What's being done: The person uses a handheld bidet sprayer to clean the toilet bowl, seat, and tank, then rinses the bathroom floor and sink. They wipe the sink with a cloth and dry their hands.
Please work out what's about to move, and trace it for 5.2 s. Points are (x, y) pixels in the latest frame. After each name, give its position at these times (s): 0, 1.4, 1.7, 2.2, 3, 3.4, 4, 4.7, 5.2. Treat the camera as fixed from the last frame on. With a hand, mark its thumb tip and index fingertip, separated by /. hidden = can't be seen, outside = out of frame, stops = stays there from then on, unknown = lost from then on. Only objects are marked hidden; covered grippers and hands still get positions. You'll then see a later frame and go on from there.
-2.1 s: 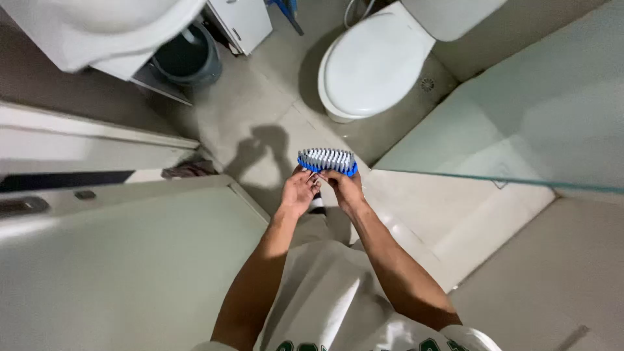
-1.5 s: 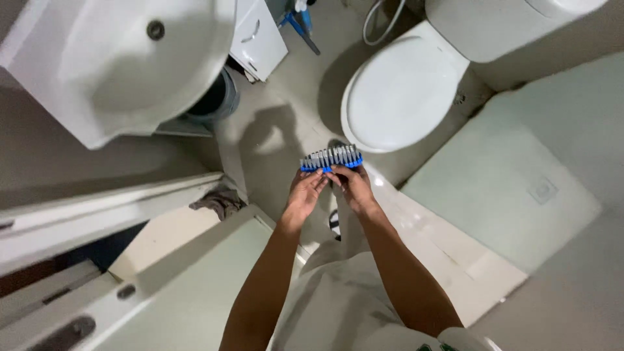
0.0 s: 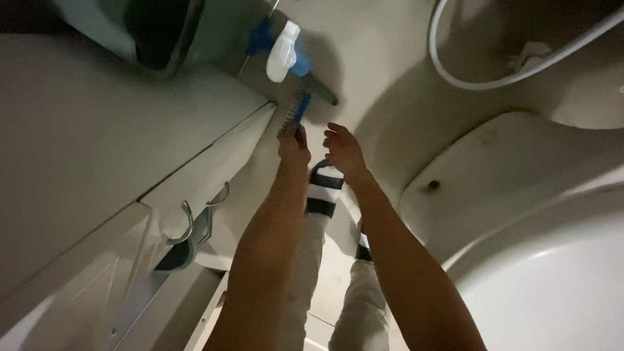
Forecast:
blue scrub brush: (295, 115) (422, 102) stops
white bidet sprayer with hose: hidden hidden (553, 148) (360, 210) (370, 205) (361, 199) (362, 193) (384, 210) (390, 188)
left hand: (282, 131)/(288, 132) (419, 110)/(412, 104) (444, 149)/(434, 133) (326, 209)/(366, 198) (378, 180)/(359, 181) (401, 86)/(390, 80) (407, 43)/(410, 49) (410, 79)/(407, 74) (429, 85)/(420, 73)

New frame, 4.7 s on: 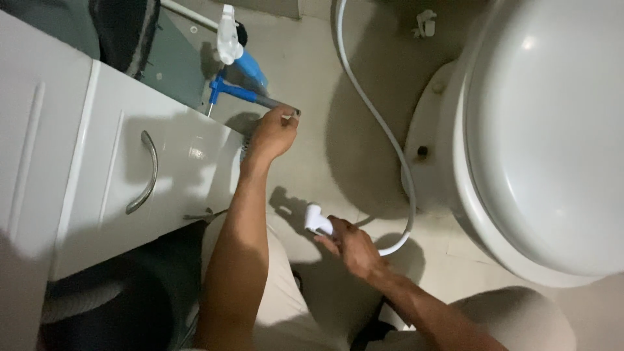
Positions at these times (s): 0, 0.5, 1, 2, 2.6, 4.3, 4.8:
white bidet sprayer with hose: (318, 221) (315, 202) (324, 184) (330, 166) (339, 156) (284, 141) (295, 229)
left hand: (294, 119)/(293, 116) (306, 119)/(301, 113) (309, 144)/(300, 159) (334, 159)/(313, 167) (341, 151)/(328, 156) (287, 138)/(272, 137) (298, 119)/(279, 109)
right hand: (319, 236)/(326, 221) (317, 220)/(325, 207) (322, 200)/(327, 191) (320, 179)/(330, 172) (330, 172)/(341, 181) (285, 166)/(288, 149) (292, 238)/(300, 219)

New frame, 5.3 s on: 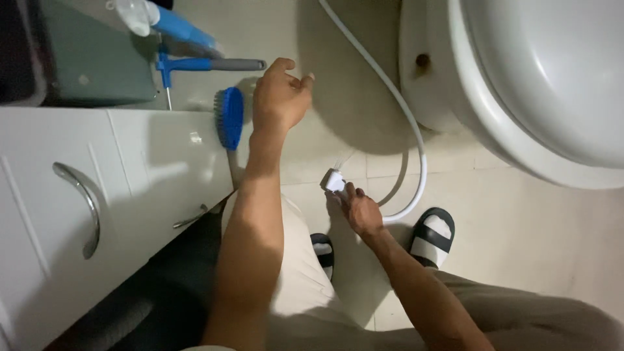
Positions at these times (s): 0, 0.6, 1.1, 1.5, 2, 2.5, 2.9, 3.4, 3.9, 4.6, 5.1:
white bidet sprayer with hose: (336, 183) (342, 197) (411, 281) (397, 299) (368, 311) (353, 333) outside outside outside (360, 334) (370, 309)
left hand: (306, 79)/(290, 66) (338, 98)/(339, 88) (421, 210)/(404, 206) (435, 240)/(410, 218) (434, 279)/(421, 274) (401, 347)/(411, 341) outside/(342, 339) outside/(337, 344) outside/(329, 339) (348, 333)/(346, 309) (348, 309)/(337, 295)
right hand: (340, 199)/(346, 189) (336, 212)/(346, 199) (418, 295)/(405, 273) (397, 308)/(397, 290) (362, 324)/(371, 305) (344, 344)/(357, 327) outside/(350, 339) outside/(340, 350) outside/(333, 349) (355, 346)/(358, 324) (370, 328)/(369, 305)

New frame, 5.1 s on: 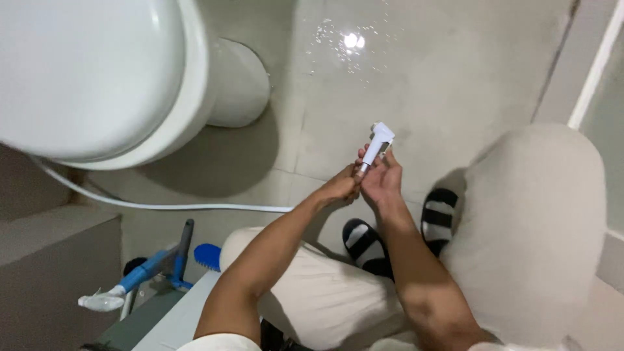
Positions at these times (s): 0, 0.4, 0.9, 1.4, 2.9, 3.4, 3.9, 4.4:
white bidet sprayer with hose: (376, 143) (370, 144) (374, 141) (385, 145) (411, 174) (403, 161) (394, 125) (344, 94)
left hand: (364, 174)/(362, 174) (360, 174)/(360, 183) (360, 170)/(359, 180) (367, 172)/(361, 181) (388, 176)/(366, 184) (383, 172)/(366, 192) (369, 146)/(363, 169) (341, 125)/(337, 153)
right hand: (395, 148)/(368, 146) (383, 148)/(359, 146) (389, 146)/(364, 141) (399, 154)/(375, 143) (422, 179)/(409, 173) (417, 170)/(398, 159) (409, 132)/(381, 122) (359, 97)/(334, 100)

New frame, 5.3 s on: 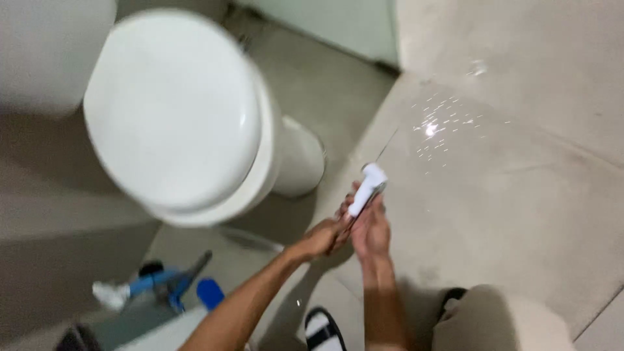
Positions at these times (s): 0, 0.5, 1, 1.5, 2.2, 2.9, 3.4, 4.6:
white bidet sprayer with hose: (368, 188) (330, 188) (266, 182) (230, 207) (152, 228) (156, 225) (151, 206) (207, 198)
left hand: (351, 221)/(341, 247) (303, 226)/(305, 207) (243, 190)/(239, 181) (187, 192)/(155, 173) (141, 174)/(134, 165) (124, 172)/(129, 157) (82, 166)/(87, 139) (152, 145)/(123, 128)
right hand: (384, 200)/(357, 190) (347, 204)/(321, 188) (281, 193)/(263, 183) (242, 219)/(234, 216) (164, 234)/(172, 246) (167, 235)/(169, 237) (166, 217)/(168, 222) (217, 208)/(213, 210)

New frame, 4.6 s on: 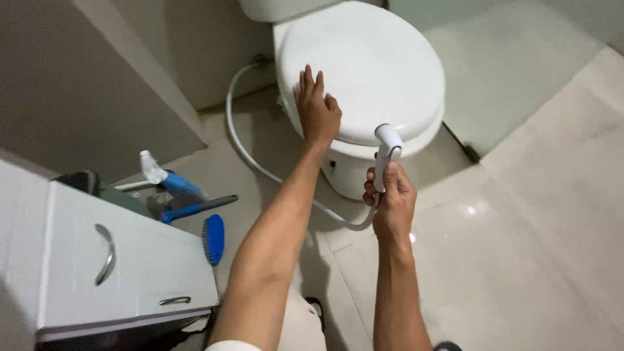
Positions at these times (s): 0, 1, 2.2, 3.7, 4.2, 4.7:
white bidet sprayer with hose: (386, 153) (365, 199) (374, 191) (411, 189) (417, 187) (428, 192)
left hand: (327, 97)/(320, 73) (342, 137)/(319, 118) (348, 141)/(322, 125) (395, 147)/(397, 127) (398, 156)/(404, 137) (400, 155)/(413, 141)
right hand: (392, 163)/(375, 163) (369, 213)/(355, 222) (381, 201)/(366, 213) (424, 197)/(403, 189) (430, 196)/(408, 187) (439, 201)/(420, 190)

